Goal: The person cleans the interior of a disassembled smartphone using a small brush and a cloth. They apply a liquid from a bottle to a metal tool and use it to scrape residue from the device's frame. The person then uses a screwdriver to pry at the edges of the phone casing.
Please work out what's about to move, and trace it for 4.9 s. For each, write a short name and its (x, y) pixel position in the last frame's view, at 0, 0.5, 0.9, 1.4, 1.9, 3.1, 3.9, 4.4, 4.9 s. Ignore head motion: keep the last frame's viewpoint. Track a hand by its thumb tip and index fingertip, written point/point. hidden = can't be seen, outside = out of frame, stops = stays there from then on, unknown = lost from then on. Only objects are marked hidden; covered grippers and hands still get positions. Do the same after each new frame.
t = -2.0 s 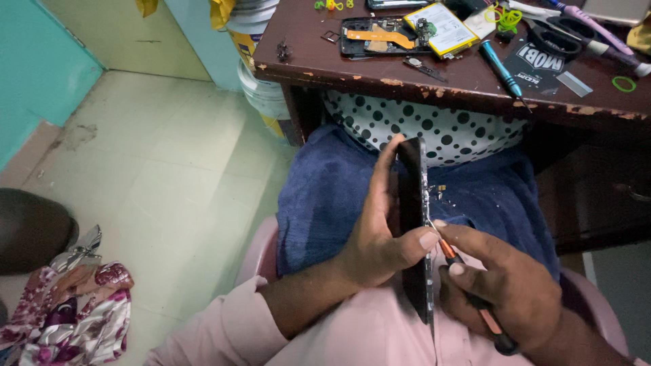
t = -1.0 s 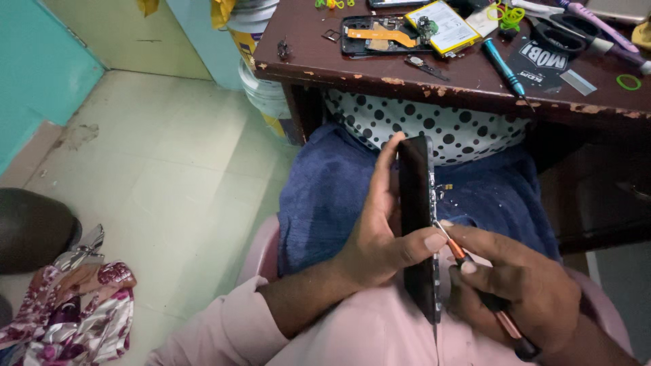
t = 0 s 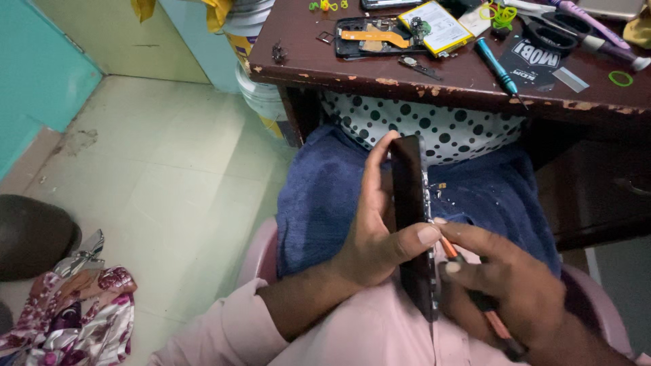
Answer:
black and copper screwdriver: (478, 299) (471, 294) (493, 291) (503, 281) (493, 292) (504, 285) (501, 291) (490, 295) (505, 273)
left hand: (430, 229)/(389, 138) (431, 233)/(393, 136) (432, 232)/(390, 133) (434, 228)/(392, 136) (436, 235)/(393, 137) (440, 235)/(399, 138) (444, 236)/(395, 136) (445, 237)/(395, 135) (444, 247)/(404, 137)
right hand: (442, 285)/(452, 260) (442, 279)/(455, 264) (457, 273)/(459, 246) (453, 260)/(474, 248) (452, 270)/(468, 261) (460, 267)/(475, 249) (453, 267)/(486, 246) (450, 259)/(485, 248) (460, 246)/(462, 219)

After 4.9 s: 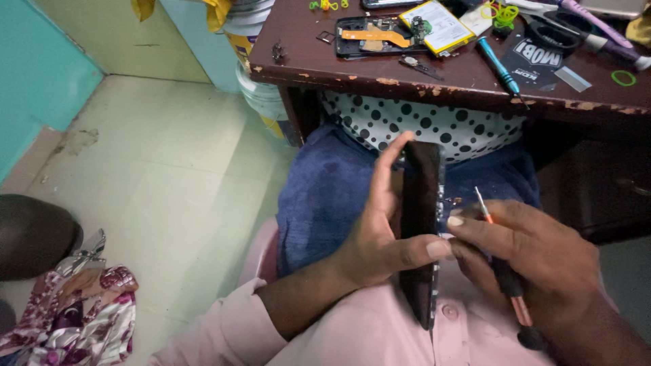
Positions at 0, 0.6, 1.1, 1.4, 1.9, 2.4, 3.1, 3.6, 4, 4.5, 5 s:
black smartphone screen and frame: (421, 232) (432, 236) (429, 237) (430, 237) (425, 234) (430, 270) (430, 286) (429, 285) (423, 282) stops
black and copper screwdriver: (506, 272) (521, 281) (493, 277) (494, 276) (494, 272) (582, 225) (583, 192) (579, 204) (574, 216) (557, 225) (584, 226)
left hand: (445, 246)/(404, 136) (449, 257)/(414, 142) (453, 252)/(409, 139) (455, 253)/(412, 140) (440, 248)/(411, 143) (431, 261)/(476, 274) (454, 278)/(493, 239) (456, 275)/(500, 241) (444, 270)/(480, 273) (443, 269)/(475, 260) (446, 273)/(481, 255)
right hand: (461, 245)/(463, 219) (463, 254)/(467, 229) (450, 236)/(469, 230) (451, 238)/(470, 230) (451, 237)/(469, 223) (601, 226)/(587, 203) (552, 226)/(554, 206) (545, 239)/(543, 223) (542, 253)/(543, 238) (525, 257)/(528, 243) (552, 259)/(563, 257)

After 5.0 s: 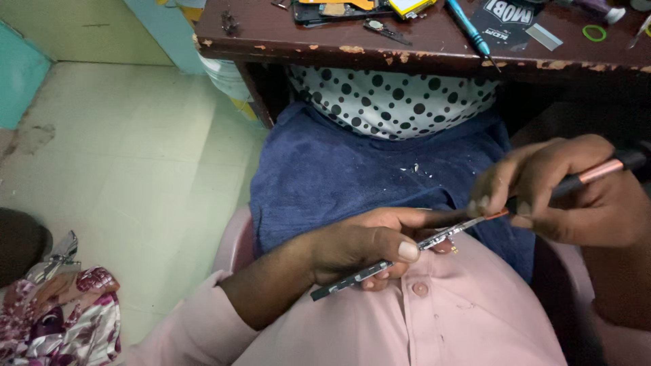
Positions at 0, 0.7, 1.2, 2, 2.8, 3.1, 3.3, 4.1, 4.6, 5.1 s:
black and copper screwdriver: (554, 190) (555, 187) (527, 184) (525, 188) (525, 190) (522, 191) (521, 192) (516, 189) (506, 195) (544, 169)
left hand: (417, 249)/(455, 227) (412, 248)/(453, 242) (402, 237)/(441, 240) (404, 236)/(439, 245) (400, 235)/(444, 235) (399, 235)/(443, 235) (399, 236)/(443, 235) (399, 236)/(444, 236) (406, 238)/(443, 248) (406, 237)/(446, 242)
right hand: (524, 226)/(533, 224) (511, 229)/(512, 227) (492, 218)/(499, 210) (493, 222)/(499, 210) (491, 223)/(497, 214) (486, 224)/(493, 214) (486, 225)/(490, 212) (484, 227)/(488, 212) (476, 228)/(483, 217) (507, 198)/(511, 193)

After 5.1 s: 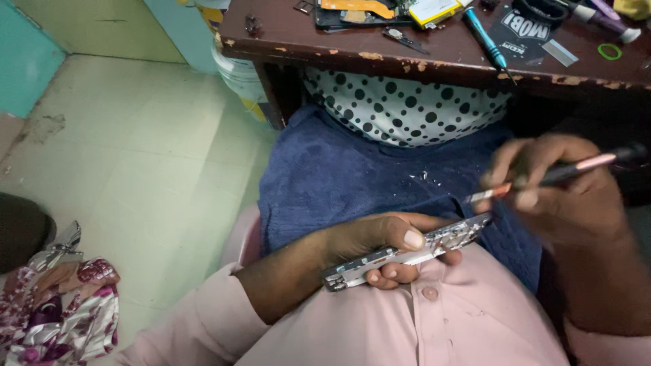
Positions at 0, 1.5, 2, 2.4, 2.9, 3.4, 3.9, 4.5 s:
black smartphone screen and frame: (407, 253) (389, 307) (394, 299) (392, 302) (387, 293) (387, 289) (371, 273) (345, 196)
black and copper screwdriver: (554, 176) (534, 277) (527, 256) (512, 253) (522, 241) (527, 232) (539, 220) (484, 53)
thin button flex cable: hidden (457, 223) (452, 217) (439, 225) (443, 214) (447, 205) hidden hidden
left hand: (416, 239)/(453, 245) (437, 251)/(432, 204) (439, 232)/(438, 210) (436, 239)/(431, 227) (434, 227)/(433, 204) (436, 220)/(428, 209) (413, 211)/(415, 191) (325, 129)/(379, 157)
right hand: (517, 203)/(521, 198) (474, 228)/(492, 220) (466, 229)/(469, 223) (453, 233)/(453, 225) (465, 222)/(463, 216) (467, 212)/(465, 208) (468, 191)/(467, 188) (475, 41)/(476, 32)

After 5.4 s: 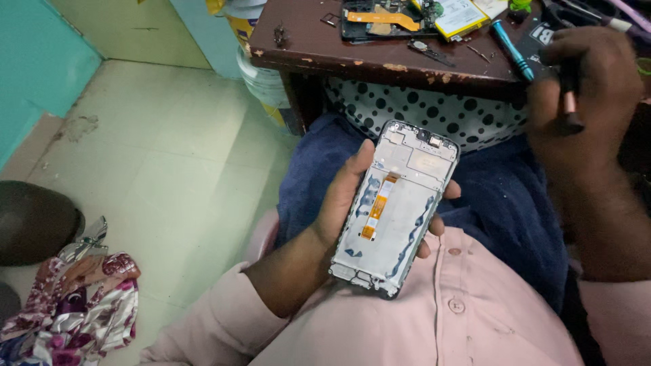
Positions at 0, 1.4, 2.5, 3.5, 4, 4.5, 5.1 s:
black smartphone screen and frame: (394, 208) (391, 260) (385, 278) (376, 278) (374, 277) (372, 275) (375, 267)
black and copper screwdriver: (569, 86) (557, 243) (530, 256) (523, 257) (520, 257) (513, 265) (526, 253)
tiny square phone component: (435, 141) (456, 202) hidden hidden hidden hidden hidden
left hand: (362, 140)/(435, 168) (390, 180)/(460, 200) (390, 215)/(434, 219) (388, 208)/(427, 221) (386, 208)/(427, 219) (385, 203)/(431, 210) (394, 172)/(470, 185)
right hand: (565, 88)/(560, 75) (509, 236)/(523, 226) (486, 245)/(503, 233) (483, 249)/(495, 236) (481, 249)/(494, 233) (470, 249)/(486, 236) (479, 234)/(473, 208)

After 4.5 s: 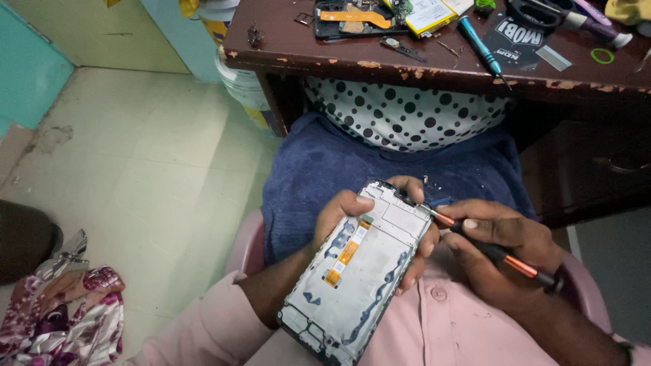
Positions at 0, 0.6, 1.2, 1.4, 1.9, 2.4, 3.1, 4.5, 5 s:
black and copper screwdriver: (493, 252) (505, 240) (479, 250) (493, 243) (516, 156) (473, 71) (545, 148) (518, 230) (522, 242)
tiny square phone component: hidden hidden (427, 210) (436, 212) hidden hidden (446, 58) stops
left hand: (365, 200)/(411, 203) (373, 167)/(448, 176) (382, 174)/(448, 185) (380, 170)/(450, 182) (375, 170)/(442, 165) (372, 169)/(442, 172) (377, 174)/(422, 212) (390, 185)/(430, 230) (391, 185)/(433, 224)
right hand: (452, 239)/(467, 225) (459, 224)/(452, 199) (437, 220)/(437, 209) (447, 216)/(440, 212) (472, 129)/(470, 127) (459, 66)/(450, 49) (520, 120)/(508, 124) (473, 235)/(478, 226) (470, 238)/(478, 231)

